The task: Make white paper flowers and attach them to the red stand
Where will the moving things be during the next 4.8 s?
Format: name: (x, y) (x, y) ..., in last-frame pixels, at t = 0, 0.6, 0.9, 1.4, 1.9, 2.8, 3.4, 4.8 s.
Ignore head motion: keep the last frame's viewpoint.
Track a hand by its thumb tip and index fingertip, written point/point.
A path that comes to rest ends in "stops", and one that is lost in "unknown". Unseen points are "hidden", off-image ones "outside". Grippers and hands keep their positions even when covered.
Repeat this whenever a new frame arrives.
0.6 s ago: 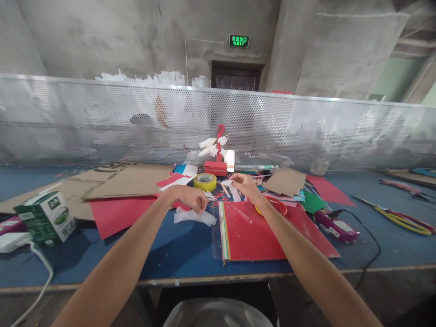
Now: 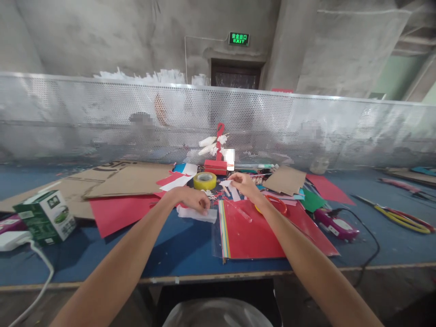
right hand: (232, 183)/(229, 182) (231, 184)/(228, 183) (230, 184)/(227, 184) (230, 185)/(227, 184) (231, 183)/(232, 183) (211, 216)/(212, 212) (213, 217)/(211, 213) (211, 223)/(208, 218)

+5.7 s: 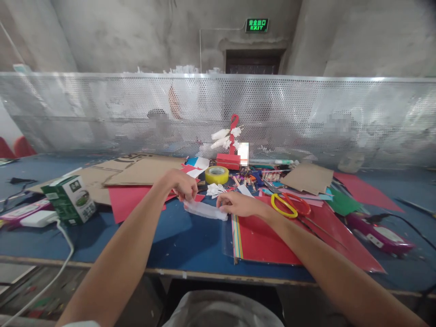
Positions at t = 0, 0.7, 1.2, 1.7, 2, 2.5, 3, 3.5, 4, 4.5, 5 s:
left hand: (188, 203)/(191, 202) (192, 212)/(191, 208) (199, 209)/(198, 201) unknown
right hand: (222, 210)/(219, 210) (224, 214)/(219, 210) (224, 213)/(218, 206) (225, 221)/(222, 214) (226, 221)/(223, 214) (226, 222)/(223, 216) (225, 221)/(222, 216) (225, 221)/(221, 215) (225, 221)/(222, 215) (225, 221)/(222, 216) (225, 221)/(223, 218)

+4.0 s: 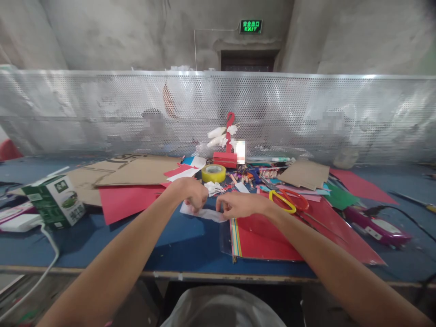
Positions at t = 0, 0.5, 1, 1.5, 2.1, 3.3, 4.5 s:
white tissue paper strip: (204, 213) (204, 211) (207, 211) (215, 206) (215, 197) (223, 191) (229, 187)
left hand: (194, 214)/(197, 211) (195, 208)/(200, 208) (205, 215)/(204, 211) (210, 205)/(210, 205) (211, 193)/(209, 194) (219, 190)/(216, 191) (229, 185)/(229, 186)
right hand: (223, 220)/(219, 213) (223, 220)/(220, 214) (223, 219)/(221, 217) (216, 213)/(218, 208) (213, 205)/(216, 208) (228, 200)/(223, 192) (246, 192)/(241, 183)

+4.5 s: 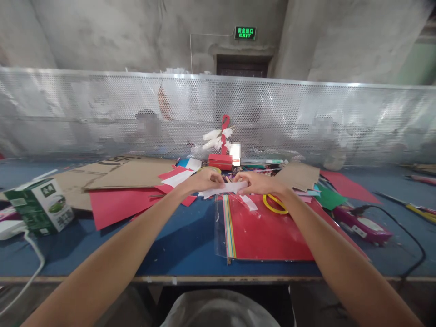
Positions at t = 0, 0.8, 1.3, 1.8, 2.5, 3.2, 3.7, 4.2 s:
white tissue paper strip: (224, 189) (227, 188) (231, 185) (233, 184) (237, 185) (242, 183) stops
left hand: (224, 188)/(224, 188) (227, 191)/(226, 191) (228, 192)/(229, 191) (230, 193)/(230, 189) (233, 196)/(227, 197) (244, 198)/(239, 194) (244, 197)/(239, 193) (245, 194)/(241, 190)
right hand: (241, 194)/(236, 185) (242, 183)/(238, 181) (241, 168)/(238, 172) (240, 174)/(240, 174) (246, 173)/(244, 171) (247, 167)/(245, 166) stops

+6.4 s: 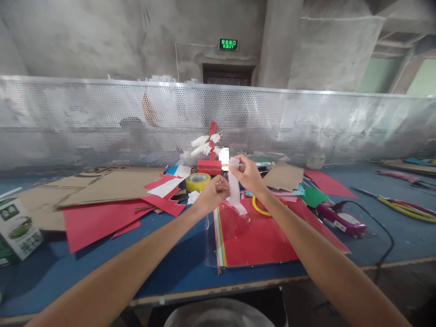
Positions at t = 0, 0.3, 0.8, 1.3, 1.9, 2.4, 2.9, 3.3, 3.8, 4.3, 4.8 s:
white tissue paper strip: (234, 184) (235, 185) (249, 180) (246, 202) stops
white tissue paper strip: (239, 208) (239, 208) (239, 208) (236, 208) (235, 207) (235, 207) (234, 204) (223, 190) (220, 189) (218, 184) (217, 189)
left hand: (231, 194)/(227, 187) (235, 195)/(230, 188) (228, 207)/(235, 208) (221, 203)/(230, 205) (224, 201)/(231, 201) (224, 197)/(230, 198) (222, 200)/(227, 198) (221, 184)/(222, 182) (222, 193)/(224, 188) (219, 190)/(219, 181) (216, 189)/(216, 189)
right hand: (231, 167)/(231, 164) (232, 166)/(230, 163) (236, 167)/(235, 160) (235, 194)/(232, 188) (237, 195)/(232, 190) (235, 192)/(232, 187) (237, 202)/(228, 197) (231, 189)/(223, 181) (225, 190)/(220, 184) (221, 190)/(218, 177) (221, 187)/(220, 179)

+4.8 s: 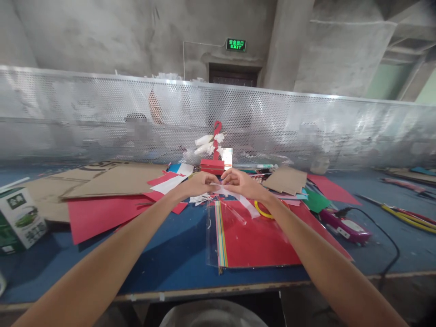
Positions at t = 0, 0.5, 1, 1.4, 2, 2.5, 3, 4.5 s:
white tissue paper strip: (221, 189) (226, 186) (228, 185) (227, 182) (227, 179) (220, 185) stops
left hand: (219, 188)/(219, 189) (220, 189)/(219, 190) (220, 193)/(221, 192) (224, 191)/(222, 188) (226, 187)/(228, 184) (222, 180)/(220, 178) (219, 180)/(220, 177) (219, 185)/(221, 183)
right hand: (225, 187)/(223, 179) (226, 188)/(221, 188) (224, 185)/(223, 185) (227, 179)/(228, 180) (227, 181)/(227, 178) (223, 182)/(222, 175) (220, 188)/(220, 182) (223, 188)/(222, 189)

